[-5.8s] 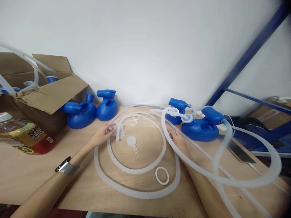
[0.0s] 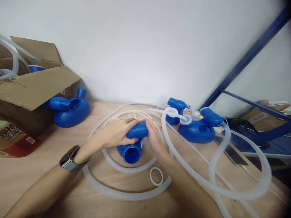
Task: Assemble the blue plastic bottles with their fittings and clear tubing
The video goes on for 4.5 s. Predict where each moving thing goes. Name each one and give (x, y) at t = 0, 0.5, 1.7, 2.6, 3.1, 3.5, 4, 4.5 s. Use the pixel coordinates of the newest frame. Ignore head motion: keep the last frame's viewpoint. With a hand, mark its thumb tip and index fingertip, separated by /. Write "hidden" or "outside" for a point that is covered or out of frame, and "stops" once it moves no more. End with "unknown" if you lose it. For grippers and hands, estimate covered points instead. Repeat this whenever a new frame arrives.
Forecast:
blue plastic bottle body: (130, 149) (128, 147) (121, 146) (122, 140) stops
blue funnel cup with handle: (137, 130) (135, 129) (126, 127) (122, 107) (131, 118) (125, 130) (114, 113) (115, 115)
translucent lid with strap: (147, 130) (144, 129) (138, 128) (125, 91) (140, 106) (144, 113) (121, 93) (121, 95)
left hand: (135, 138)/(143, 119) (136, 138)/(145, 123) (125, 137)/(132, 122) (125, 105)/(121, 89) (135, 123)/(136, 95) (130, 131)/(134, 96) (119, 111)/(116, 82) (122, 118)/(120, 84)
right hand: (146, 117)/(140, 118) (145, 123)/(138, 118) (127, 147)/(126, 124) (136, 130)/(137, 112) (134, 108)/(136, 97) (138, 120)/(129, 100) (140, 119)/(136, 117) (143, 118)/(132, 114)

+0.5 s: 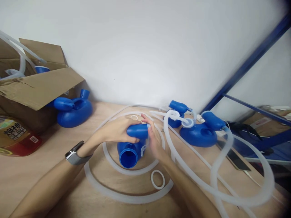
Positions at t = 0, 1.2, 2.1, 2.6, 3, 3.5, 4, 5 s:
blue plastic bottle body: (130, 149) (123, 148) (124, 142) stops
blue funnel cup with handle: (138, 131) (129, 130) (125, 109) (135, 121) (129, 132) (118, 115) (120, 117) (120, 109)
translucent lid with strap: (148, 132) (141, 131) (131, 94) (147, 110) (152, 118) (130, 97) (133, 101) (132, 96)
left hand: (138, 141)/(147, 125) (127, 139)/(134, 124) (129, 107)/(125, 91) (138, 126)/(140, 98) (134, 134)/(138, 99) (123, 113)/(120, 85) (127, 121)/(125, 87) (132, 113)/(118, 88)
right hand: (148, 126)/(140, 120) (129, 149)/(128, 127) (139, 132)/(140, 114) (139, 111)/(139, 99) (143, 123)/(134, 103) (144, 121)/(140, 120) (147, 121)/(136, 117) (142, 111)/(133, 109)

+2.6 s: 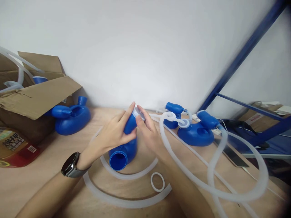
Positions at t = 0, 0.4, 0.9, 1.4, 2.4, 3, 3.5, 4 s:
blue funnel cup with handle: (131, 124) (125, 135) (115, 119) (116, 121) (115, 113) (102, 113) (96, 123) (79, 137)
clear tube with screw cap: (129, 203) (129, 203) (129, 203) (129, 203) (129, 203) (129, 203) (129, 203) (135, 210)
translucent lid with strap: (138, 113) (137, 120) (122, 102) (124, 105) (120, 100) (90, 100) (91, 110) hidden
left hand: (135, 128)/(135, 102) (130, 136)/(133, 103) (119, 117)/(115, 90) (122, 124)/(119, 92) (127, 117)/(113, 93) (103, 101)/(78, 104) (100, 113)/(93, 105) (93, 121)/(82, 122)
right hand: (133, 114)/(135, 103) (137, 126)/(128, 107) (139, 124)/(135, 122) (141, 123)/(131, 120) (137, 114)/(129, 113) (157, 193)/(147, 172) (158, 155)/(155, 143) (167, 133)/(166, 124)

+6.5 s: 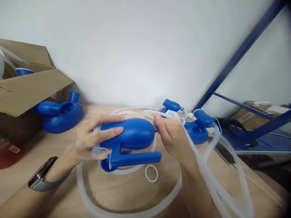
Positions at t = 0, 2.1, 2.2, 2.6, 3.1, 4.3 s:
blue funnel cup with handle: (130, 134) hidden hidden hidden (37, 78) (64, 90)
clear tube with screw cap: (132, 215) hidden hidden hidden (109, 163) (63, 126)
translucent lid with strap: (96, 139) hidden hidden hidden (10, 83) (53, 94)
right hand: (154, 112)/(166, 134) (153, 113)/(155, 103) (152, 116)/(157, 101) (137, 136)/(132, 130) (122, 134)/(118, 112) (131, 103)/(135, 102)

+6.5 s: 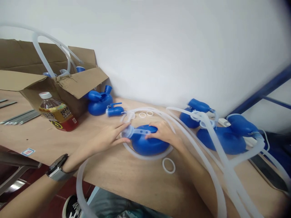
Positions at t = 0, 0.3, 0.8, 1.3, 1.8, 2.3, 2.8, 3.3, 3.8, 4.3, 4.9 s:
blue plastic bottle body: (150, 141) (151, 142) (152, 142) (159, 134) (160, 133) (160, 132) (160, 137) (161, 141) (159, 141) stops
clear tube with screw cap: (214, 179) (214, 174) (211, 173) (220, 183) (215, 173) (215, 173) (215, 173) (215, 173) (215, 173) (214, 175) (217, 180)
large white gasket ring: (169, 165) (169, 165) (169, 165) (169, 165) (171, 175) (137, 115) (140, 123) (141, 125) (142, 127) (139, 123) (139, 123)
left hand: (129, 139)/(130, 122) (130, 138)/(134, 126) (133, 140)/(133, 123) (130, 122)/(130, 112) (170, 179)/(172, 176) (144, 114)/(141, 110) (152, 111)/(150, 122) (154, 145)/(167, 130) (145, 113)/(147, 113) (123, 128)/(120, 126) (123, 111)/(125, 106)
right hand: (142, 136)/(145, 128) (143, 138)/(147, 129) (144, 136)/(149, 129) (153, 125)/(159, 123) (154, 124)/(160, 121) (155, 124)/(160, 121) (153, 130)/(157, 125) (154, 136)/(153, 124) (151, 135)/(158, 131) (152, 130)/(156, 126) (151, 130)/(156, 126)

